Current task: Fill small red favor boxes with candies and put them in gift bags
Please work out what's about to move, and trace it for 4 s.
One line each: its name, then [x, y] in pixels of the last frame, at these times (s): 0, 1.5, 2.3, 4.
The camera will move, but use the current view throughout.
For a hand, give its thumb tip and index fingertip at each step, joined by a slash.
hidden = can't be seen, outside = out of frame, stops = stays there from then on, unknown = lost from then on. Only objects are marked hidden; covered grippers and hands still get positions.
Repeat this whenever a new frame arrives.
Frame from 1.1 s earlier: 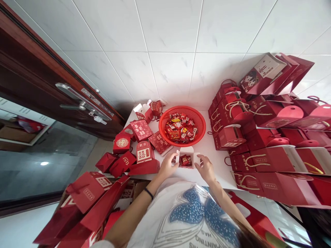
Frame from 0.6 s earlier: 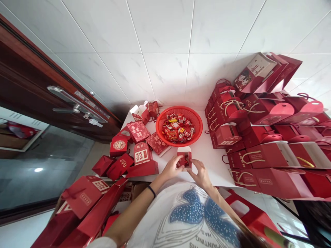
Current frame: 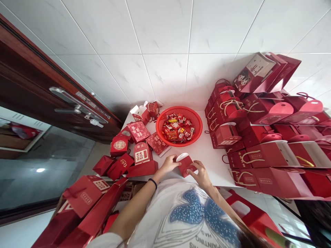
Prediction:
small red favor box: [186, 165] [187, 156] [191, 156] outside
left hand: [180, 163]/[179, 161] [184, 160]/[187, 154] [183, 161]/[187, 152] [176, 158]/[178, 157]
right hand: [188, 169]/[189, 166] [185, 163]/[187, 151] [188, 162]/[190, 151] [324, 101]/outside

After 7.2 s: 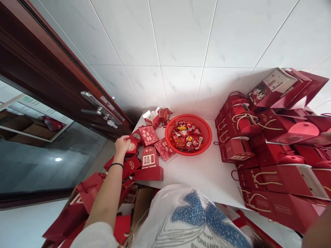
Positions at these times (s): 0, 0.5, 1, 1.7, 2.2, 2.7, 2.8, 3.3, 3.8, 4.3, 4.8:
small red favor box with cord handle: [151, 119] [149, 116] [147, 113] [194, 165] [192, 164] [194, 165] [193, 164] [198, 164] stops

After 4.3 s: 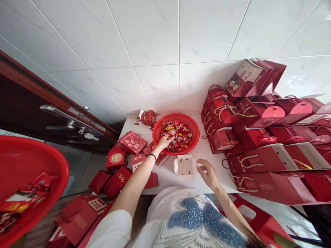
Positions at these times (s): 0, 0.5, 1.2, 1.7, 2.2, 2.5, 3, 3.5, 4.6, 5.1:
handful of red wrapped candies: hidden [196, 157] [209, 162] [203, 163] [195, 166] [198, 166] [200, 166] [200, 166] [185, 167] [184, 170]
left hand: [176, 137]/[170, 142] [194, 148]/[196, 154] [184, 149]/[186, 147] [180, 143]/[181, 145] [190, 162]/[195, 155] [173, 140]/[177, 139] [171, 150]/[171, 144] [173, 142]/[173, 142] [175, 172]/[179, 164] [175, 174]/[179, 164]
right hand: [197, 166]/[195, 162] [196, 155]/[197, 156] [205, 161]/[206, 159] [203, 157]/[199, 157] [195, 155]/[191, 158] [195, 162]/[194, 159] [199, 163]/[196, 160] [198, 162]/[197, 161] [186, 166]/[185, 165] [187, 165]/[185, 163]

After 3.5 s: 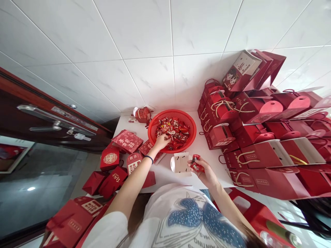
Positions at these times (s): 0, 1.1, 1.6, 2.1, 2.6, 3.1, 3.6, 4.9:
small red favor box with cord handle: [181, 163] [178, 168] [178, 170] [179, 171] [180, 171] [181, 170] [183, 172] [181, 170]
handful of red wrapped candies: [197, 164] [182, 166] [181, 168] [181, 168] [182, 168] [182, 168] hidden hidden
left hand: [169, 140]/[169, 140] [172, 171]/[175, 163] [172, 173]/[176, 163] [173, 173]/[177, 163] [173, 174]/[178, 164] [173, 171]/[176, 163] [172, 169]/[180, 162] [178, 166]/[180, 159]
right hand: [195, 161]/[193, 159] [183, 165]/[182, 163] [184, 164]/[181, 161] [183, 164]/[182, 160] [190, 162]/[188, 160] [191, 172]/[191, 163] [190, 172]/[194, 162] [189, 170]/[185, 162]

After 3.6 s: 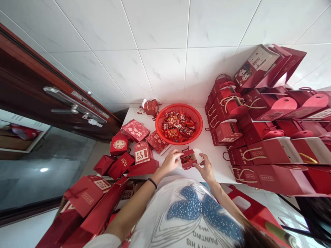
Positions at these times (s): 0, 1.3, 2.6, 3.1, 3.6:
left hand: [176, 159]/[184, 154] [182, 157]/[184, 151] [190, 160]/[184, 153] [190, 153]/[192, 149] [188, 156]/[188, 152]
right hand: [193, 163]/[198, 155] [192, 161]/[189, 154] [193, 160]/[191, 156] [193, 161]/[190, 154] [194, 162]/[194, 154]

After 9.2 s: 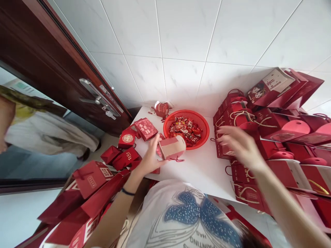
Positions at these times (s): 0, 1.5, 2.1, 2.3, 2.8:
red favor box with cream double-happiness label: [172, 147] [185, 166] [182, 159] stops
left hand: [168, 160]/[158, 134] [173, 159]/[178, 153] [174, 153]/[177, 152] [173, 143]/[176, 143] [186, 134]/[186, 130]
right hand: [216, 140]/[215, 131] [190, 172]/[188, 157] [192, 157]/[193, 151] [195, 155]/[197, 150] [200, 155]/[199, 153]

